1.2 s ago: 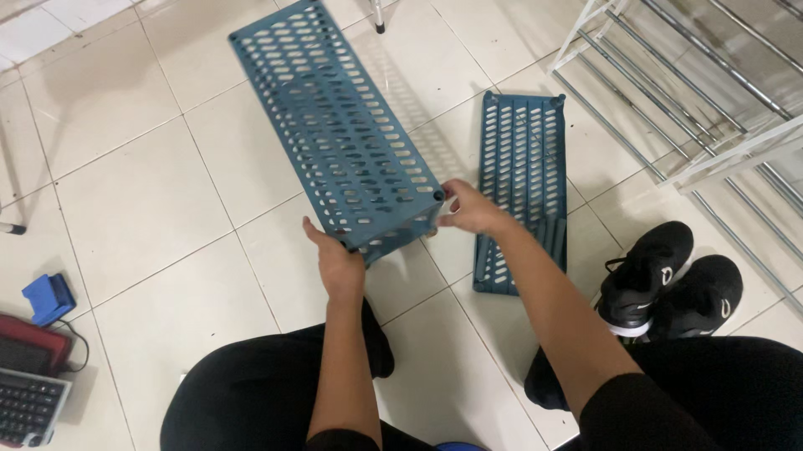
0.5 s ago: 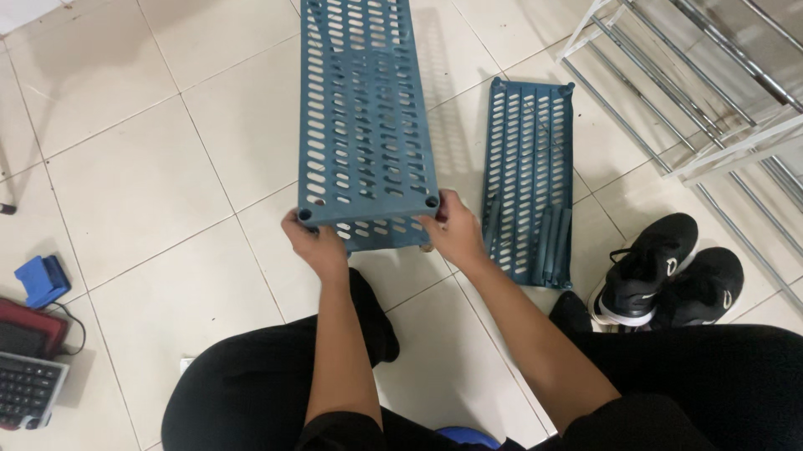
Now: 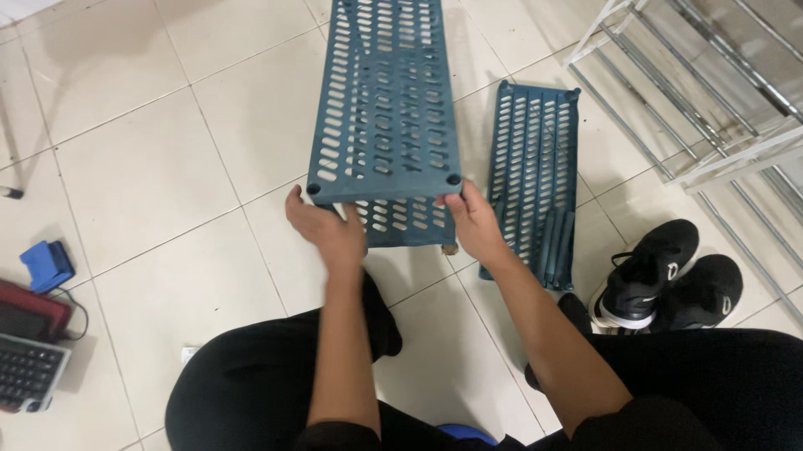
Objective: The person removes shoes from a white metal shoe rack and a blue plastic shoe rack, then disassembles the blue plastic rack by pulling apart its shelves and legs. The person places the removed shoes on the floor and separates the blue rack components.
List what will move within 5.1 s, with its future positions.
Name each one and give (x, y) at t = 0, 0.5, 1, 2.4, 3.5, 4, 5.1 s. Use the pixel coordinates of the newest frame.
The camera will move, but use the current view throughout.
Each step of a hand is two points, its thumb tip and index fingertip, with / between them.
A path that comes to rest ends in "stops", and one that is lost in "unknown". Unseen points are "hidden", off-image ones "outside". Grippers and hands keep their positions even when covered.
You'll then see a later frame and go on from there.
blue plastic two-tier shoe rack: (388, 106) (372, 115) (361, 120) (413, 126) (416, 124) (408, 121) (400, 146)
left hand: (341, 201)/(296, 192) (432, 175)/(402, 178) (401, 168)/(388, 159) (433, 226)/(408, 217) (382, 241)/(341, 202) (383, 229)/(373, 185) (377, 224)/(348, 196)
right hand: (450, 194)/(441, 189) (431, 197)/(427, 181) (407, 194)/(406, 179) (442, 248)/(443, 231) (485, 246)/(489, 219) (500, 204)/(501, 177) (460, 180)/(454, 159)

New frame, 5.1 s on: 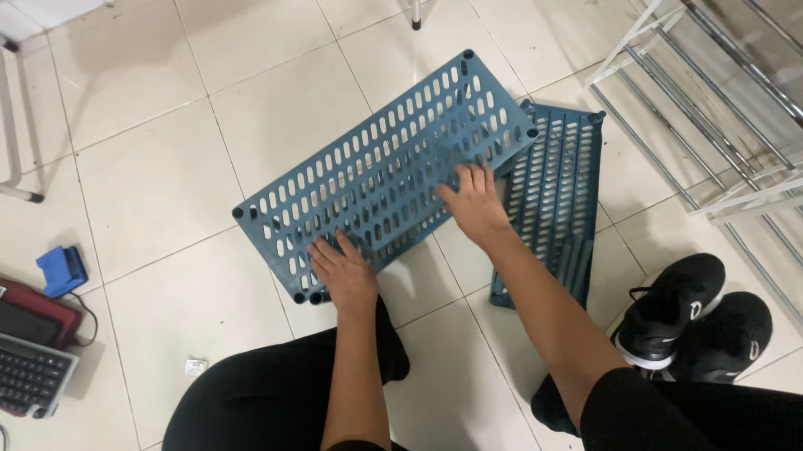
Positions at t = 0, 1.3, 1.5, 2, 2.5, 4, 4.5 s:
blue plastic two-tier shoe rack: (383, 175) (364, 193) (362, 196) (347, 193) (345, 197) (365, 193) (364, 197)
left hand: (363, 256)/(331, 229) (363, 241)/(365, 203) (384, 236)/(379, 201) (464, 214)/(462, 218) (493, 204)/(471, 196) (494, 207)/(496, 203) (494, 205)/(476, 201)
right hand: (447, 208)/(440, 186) (503, 219)/(509, 201) (498, 225)/(502, 216) (481, 222)/(480, 203) (471, 227)/(468, 209) (508, 219)/(489, 204) (485, 212)/(473, 206)

